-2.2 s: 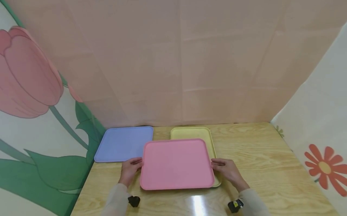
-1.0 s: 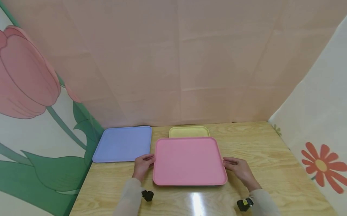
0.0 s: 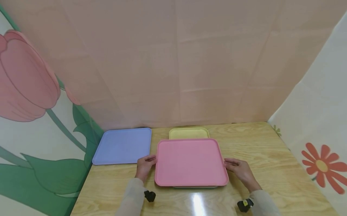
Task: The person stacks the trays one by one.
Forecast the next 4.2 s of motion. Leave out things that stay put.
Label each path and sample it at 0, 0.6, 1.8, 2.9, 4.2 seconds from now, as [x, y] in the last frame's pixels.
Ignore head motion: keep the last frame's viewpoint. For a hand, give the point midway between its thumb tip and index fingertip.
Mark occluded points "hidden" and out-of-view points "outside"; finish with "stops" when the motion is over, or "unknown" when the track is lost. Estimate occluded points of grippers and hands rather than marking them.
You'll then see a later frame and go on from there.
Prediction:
left hand: [163, 158] [163, 151] [186, 138] [179, 140] [175, 148]
right hand: [231, 162] [233, 159] [199, 190] [203, 188] [215, 174]

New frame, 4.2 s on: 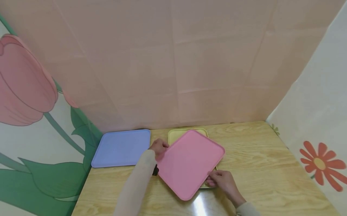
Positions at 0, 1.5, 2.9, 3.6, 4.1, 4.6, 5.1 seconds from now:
pink tray: [190, 163] [195, 160] [193, 154] stops
left hand: [174, 149] [178, 157] [175, 158] stops
right hand: [215, 175] [226, 162] [222, 151] stops

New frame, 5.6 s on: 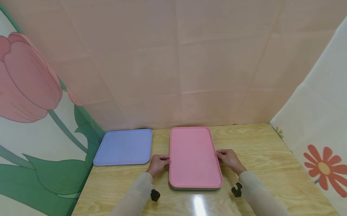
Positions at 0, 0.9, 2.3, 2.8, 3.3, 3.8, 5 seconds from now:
blue tray: [124, 147] [124, 147] [124, 147] [124, 147] [124, 147] [124, 147] [130, 152]
left hand: [177, 160] [177, 161] [176, 161] [170, 161] [163, 160] [156, 160] [160, 169]
right hand: [222, 154] [221, 154] [222, 154] [219, 150] [202, 152] [189, 156] [178, 161]

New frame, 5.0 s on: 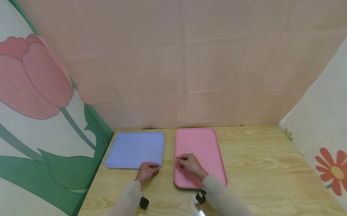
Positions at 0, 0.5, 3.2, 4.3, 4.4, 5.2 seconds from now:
blue tray: [137, 150] [137, 151] [139, 160] stops
left hand: [165, 168] [154, 168] [131, 175] [129, 177] [128, 177] [124, 172]

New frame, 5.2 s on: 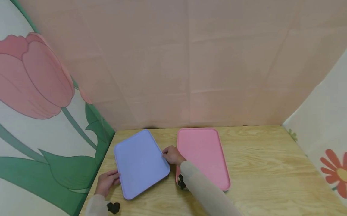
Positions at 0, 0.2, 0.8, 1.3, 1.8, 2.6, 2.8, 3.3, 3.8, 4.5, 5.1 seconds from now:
blue tray: [141, 163] [142, 162] [148, 157] [154, 156] [163, 154] [176, 151] [180, 151] [187, 151] [193, 151] [199, 152] [200, 153]
left hand: [126, 173] [126, 171] [131, 164] [137, 162] [146, 159] [159, 154] [163, 154] [170, 152] [176, 150] [181, 151] [182, 152]

